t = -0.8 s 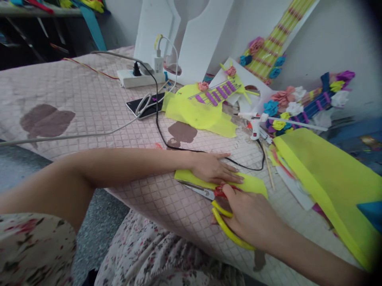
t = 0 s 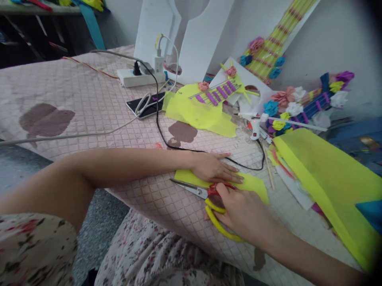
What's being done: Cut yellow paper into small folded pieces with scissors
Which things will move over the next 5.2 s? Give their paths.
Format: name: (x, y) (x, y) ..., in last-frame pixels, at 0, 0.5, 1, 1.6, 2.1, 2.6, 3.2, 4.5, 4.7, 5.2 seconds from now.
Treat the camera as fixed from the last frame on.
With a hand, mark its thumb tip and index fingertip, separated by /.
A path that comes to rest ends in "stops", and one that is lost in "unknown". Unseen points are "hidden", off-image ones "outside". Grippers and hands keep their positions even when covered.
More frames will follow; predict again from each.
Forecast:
scissors with red and yellow handles: (210, 197) (247, 222) (279, 182) (279, 180) (281, 179) (287, 174) (291, 168) hidden hidden hidden
yellow paper strip: (221, 182) (219, 180) (219, 180) (219, 180) (230, 183) (231, 178) (235, 169) (248, 169) (251, 167) (258, 159)
yellow paper strip: hidden (223, 179) (231, 177) (214, 116) (218, 116) stops
left hand: (225, 184)/(244, 190) (235, 164)/(242, 163) (230, 168)/(226, 168) (217, 111)/(215, 108) (233, 180)/(233, 175) (249, 175)/(239, 170) (256, 165)/(243, 163) (253, 170)/(243, 166) (250, 168)/(242, 162) (244, 153)/(239, 145)
right hand: (212, 206)/(220, 198) (247, 230)/(256, 219) (277, 184)/(280, 181) (278, 183)/(281, 181) (280, 181)/(285, 180) (292, 179)/(297, 177) (299, 174)/(302, 170) (294, 169)/(286, 168) (298, 170)/(291, 169) (302, 171)/(294, 168)

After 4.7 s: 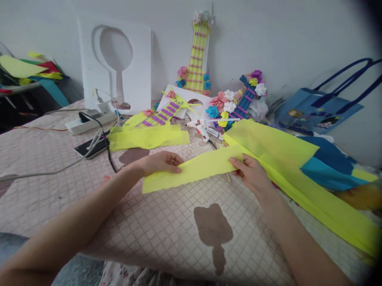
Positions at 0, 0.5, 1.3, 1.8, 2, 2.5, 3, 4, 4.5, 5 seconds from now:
yellow paper strip: (194, 170) (198, 161) (194, 191) (194, 192) (194, 192) (189, 197) (184, 206) (186, 210) (187, 209) (186, 212)
left hand: (183, 173)/(183, 169) (177, 161)/(176, 155) (177, 157)/(182, 145) (176, 151)/(176, 142) (176, 152)/(176, 143) (176, 151)/(175, 145) (181, 159)/(179, 153) (181, 159)/(183, 156) (181, 162)/(186, 158) (180, 161)/(181, 161)
right hand: (230, 160)/(230, 160) (232, 159)/(231, 159) (216, 186)/(199, 166) (208, 186)/(197, 187) (202, 191)/(193, 181) (202, 206)/(192, 207) (198, 230)/(190, 227) (192, 239)/(174, 225) (197, 239)/(174, 224) (195, 236)/(175, 233)

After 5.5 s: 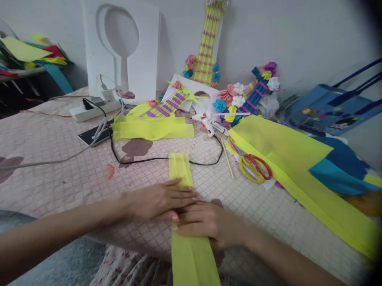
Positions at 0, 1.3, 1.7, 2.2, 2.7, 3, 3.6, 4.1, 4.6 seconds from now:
yellow paper strip: (186, 214) (169, 225) (177, 224) (184, 182) (180, 188) (182, 190) stops
left hand: (180, 219)/(200, 203) (171, 214)/(188, 194) (173, 217)/(189, 195) (165, 203)/(179, 193) (161, 203)/(174, 196) (168, 205)/(183, 196) (174, 226)/(188, 202) (170, 220)/(185, 201) (170, 220)/(185, 201)
right hand: (194, 242)/(175, 233) (185, 262)/(167, 217) (183, 233)/(184, 235) (186, 189)/(186, 189) (185, 195)/(183, 186) (185, 196)/(181, 186) (190, 189)/(186, 174) (178, 170)/(177, 161) (175, 172)/(170, 165)

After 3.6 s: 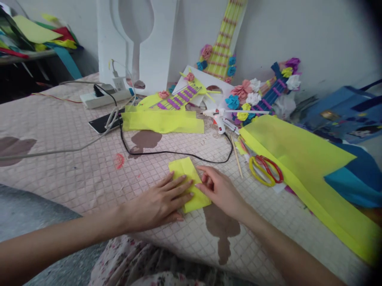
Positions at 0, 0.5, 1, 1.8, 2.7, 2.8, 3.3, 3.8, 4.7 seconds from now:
yellow paper strip: (192, 185) (192, 186) (193, 187) (210, 177) (217, 183) (217, 183) (218, 182) (220, 189) (216, 190)
left hand: (182, 220)/(197, 198) (178, 214)/(194, 197) (178, 214)/(194, 197) (211, 161)/(200, 161) (210, 164)/(203, 165) (209, 166)/(202, 167) (206, 166)/(201, 166) (210, 172)/(205, 173) (209, 165)/(203, 167)
right hand: (199, 185)/(196, 170) (187, 165)/(187, 156) (184, 167)/(180, 159) (215, 161)/(213, 155) (217, 167)/(220, 172) (218, 166)/(221, 172) (218, 166)/(221, 170) (216, 167)/(219, 172) (215, 168)/(213, 174)

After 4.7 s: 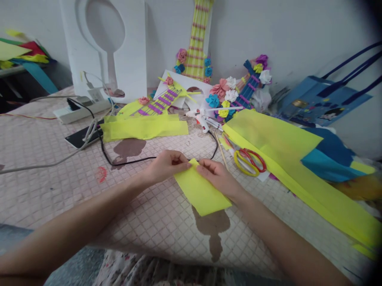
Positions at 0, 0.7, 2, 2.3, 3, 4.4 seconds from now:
yellow paper strip: (201, 189) (192, 178) (178, 184) (184, 185) (179, 183) (181, 181)
left hand: (192, 165)/(188, 168) (179, 164)/(174, 167) (166, 177)/(164, 180) (164, 177)/(163, 180) (160, 173)/(158, 177) (155, 175)/(160, 163)
right hand: (197, 168)/(198, 173) (208, 176)/(203, 169) (178, 221)/(179, 184) (210, 208)/(209, 178) unknown

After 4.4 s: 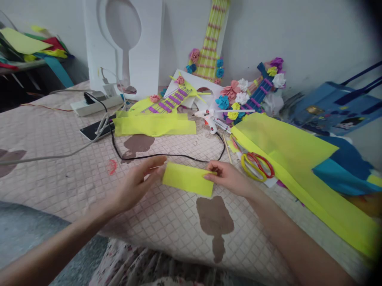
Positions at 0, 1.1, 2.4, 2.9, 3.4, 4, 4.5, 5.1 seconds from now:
yellow paper strip: (188, 180) (213, 182) (197, 161) (197, 159) (189, 181) stops
left hand: (164, 172)/(168, 160) (205, 166)/(200, 165) (188, 140)/(183, 146) (187, 144)/(181, 150) (170, 175)/(170, 165) (168, 178)/(170, 172) (170, 177)/(170, 175) (211, 196)/(213, 181)
right hand: (204, 177)/(210, 178) (216, 162)/(217, 167) (215, 163)/(209, 161) (211, 168)/(211, 170) (206, 178)/(206, 171) (192, 205)/(192, 172) (204, 212)/(198, 180) (230, 186)/(221, 173)

